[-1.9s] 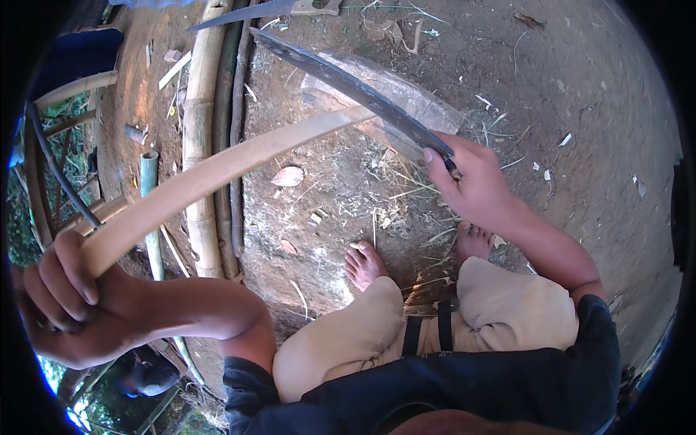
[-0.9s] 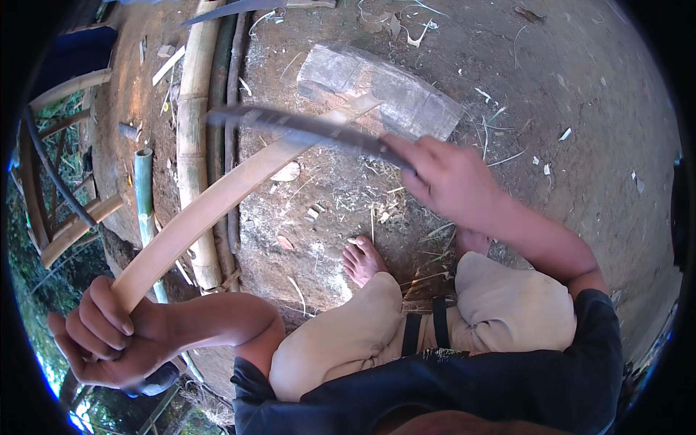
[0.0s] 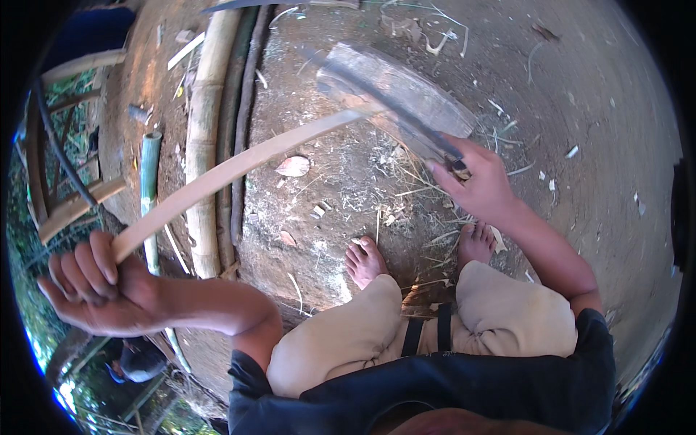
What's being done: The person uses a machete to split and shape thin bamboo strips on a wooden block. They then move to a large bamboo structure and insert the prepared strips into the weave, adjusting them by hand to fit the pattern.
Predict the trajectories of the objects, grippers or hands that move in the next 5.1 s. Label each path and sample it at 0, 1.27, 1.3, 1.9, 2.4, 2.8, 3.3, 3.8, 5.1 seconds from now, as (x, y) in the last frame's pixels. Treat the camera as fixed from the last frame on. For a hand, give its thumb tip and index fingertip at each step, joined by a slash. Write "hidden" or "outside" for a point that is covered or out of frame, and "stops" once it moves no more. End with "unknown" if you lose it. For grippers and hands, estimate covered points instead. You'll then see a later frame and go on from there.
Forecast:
machete with wooden handle: (408, 117) (421, 106) (423, 91) (463, 37) (454, 74) (464, 103) (448, 126) (440, 108) (447, 114)
thin bamboo strip, green outside and pale inside: (234, 167) (222, 191) (236, 193) (361, 177) (259, 149) (292, 36) (298, 45) (247, 119) (273, 165)
left hand: (47, 285)/(72, 302) (183, 90)/(233, 95) (208, 86)/(257, 97) (325, 188)/(331, 191) (122, 229)/(143, 170) outside outside (126, 120)/(186, 127) (142, 206)/(218, 162)
right hand: (431, 171)/(435, 127) (415, 185)/(435, 167) (414, 176)/(435, 157) (422, 88)/(444, 76) (429, 81)/(438, 87) (462, 125)/(464, 140) (463, 163)/(465, 176) (464, 160)/(465, 151) (472, 185)/(470, 169)

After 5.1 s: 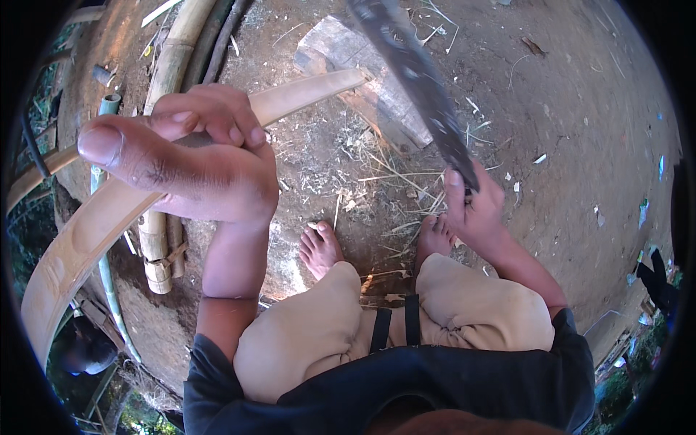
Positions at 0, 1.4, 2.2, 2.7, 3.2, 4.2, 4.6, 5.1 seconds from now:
machete with wooden handle: (428, 98) (416, 113) (437, 115) (432, 107) (424, 113) (405, 106) (382, 109) (381, 111)
thin bamboo strip, green outside and pale inside: (252, 111) (243, 159) (204, 71) (209, 75) (218, 82) (246, 125) (258, 133) (241, 121)
left hand: (78, 150)/(182, 106) (160, 336)/(216, 147) (96, 98)/(123, 57) (109, 116)/(138, 81) (124, 116)/(139, 92) (176, 166)/(186, 155) (202, 169)/(208, 160) (175, 149)/(139, 157)
right hand: (447, 172)/(445, 156) (437, 151)/(442, 145) (450, 155)/(450, 170) (446, 151)/(449, 163) (442, 157)/(442, 137) (430, 154)/(426, 128) (428, 167)/(419, 132) (421, 165)/(417, 127)

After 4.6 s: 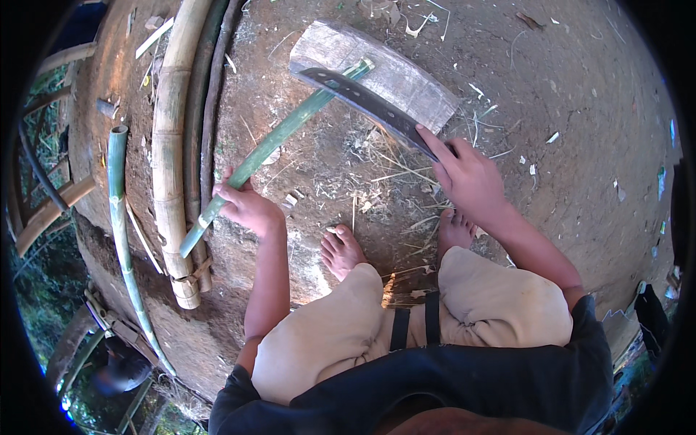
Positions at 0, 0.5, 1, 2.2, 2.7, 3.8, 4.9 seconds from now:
machete with wooden handle: (383, 110) (382, 112) (402, 96) (410, 89) (421, 91) (425, 100) (411, 92)
thin bamboo strip, green outside and pale inside: (266, 147) (242, 142) (244, 146) (249, 144) (252, 138) (193, 103) (205, 86)
left hand: (216, 189)/(221, 179) (183, 178)/(150, 189) (187, 179)/(168, 188) (200, 177)/(192, 183) (200, 170)/(190, 175) (114, 144)/(111, 120) (132, 80)/(119, 99)
right hand: (437, 162)/(423, 128) (429, 161)/(420, 123) (434, 150)/(427, 110) (440, 136)/(430, 100) (447, 134)/(441, 106) (445, 142)/(441, 124) (436, 131)/(432, 118)

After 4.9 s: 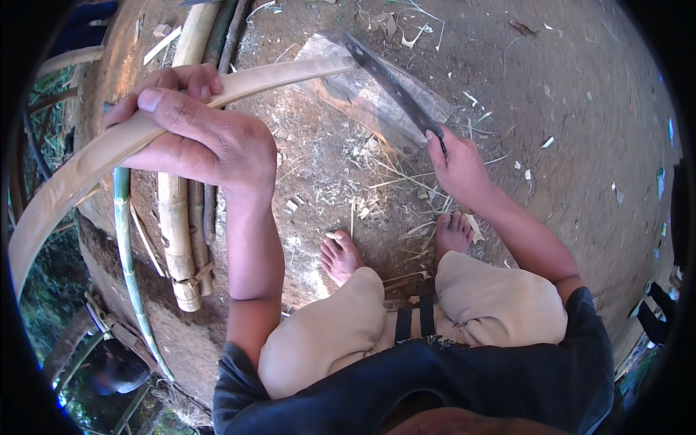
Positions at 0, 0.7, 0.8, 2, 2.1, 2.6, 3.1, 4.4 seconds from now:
machete with wooden handle: (405, 100) (404, 107) (405, 98) (412, 83) (403, 98) (420, 98) (400, 75) (436, 79)
thin bamboo strip, green outside and pale inside: (212, 92) (216, 104) (218, 100) (221, 112) (218, 113) (205, 122) (248, 131) (302, 133)
left hand: (149, 84)/(135, 101) (154, 105)/(136, 113) (161, 101)/(141, 112) (169, 118)/(144, 124) (171, 112)/(147, 121) (146, 142)/(137, 141) (152, 139)/(152, 141) (260, 218)/(263, 198)
right hand: (429, 136)/(425, 124) (432, 138)/(430, 124) (432, 136)/(431, 126) (431, 131)/(433, 130) (428, 133)/(431, 129) (438, 134)/(439, 140) (387, 117)/(397, 116) (435, 123)/(439, 131)

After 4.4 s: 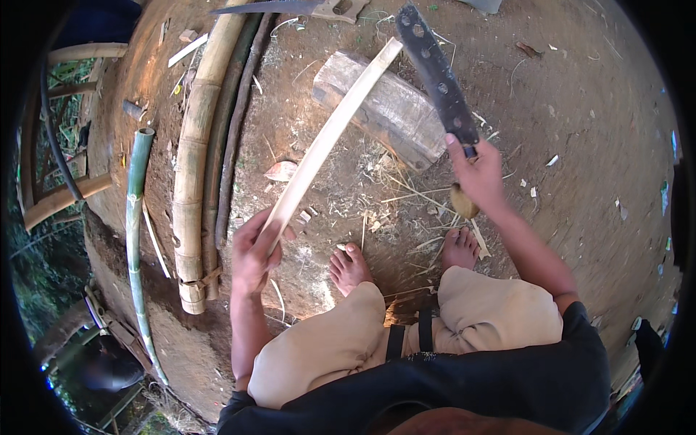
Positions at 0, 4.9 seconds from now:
machete with wooden handle: (448, 100) (402, 91)
right hand: (446, 142)/(450, 150) (433, 145)/(430, 141)

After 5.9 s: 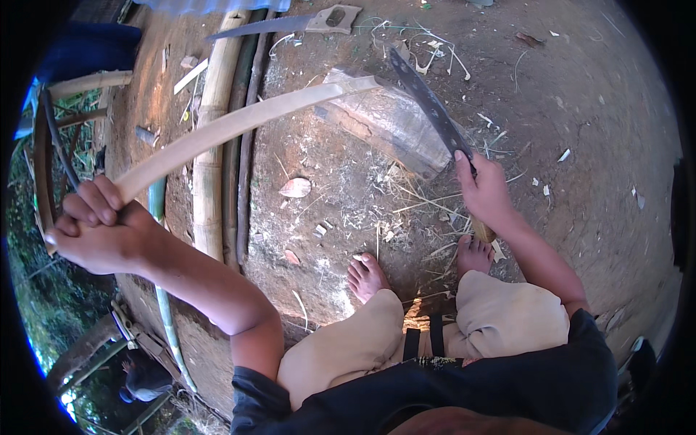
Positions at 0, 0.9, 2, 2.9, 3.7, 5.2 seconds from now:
machete with wooden handle: (439, 117) (379, 108) hidden hidden hidden hidden
thin bamboo strip, green outside and pale inside: (234, 123) (300, 246) hidden outside outside outside
left hand: (56, 227)/(76, 228) (181, 304)/(188, 309) unknown
right hand: (457, 156)/(460, 168) (416, 140)/(399, 110) outside outside outside outside

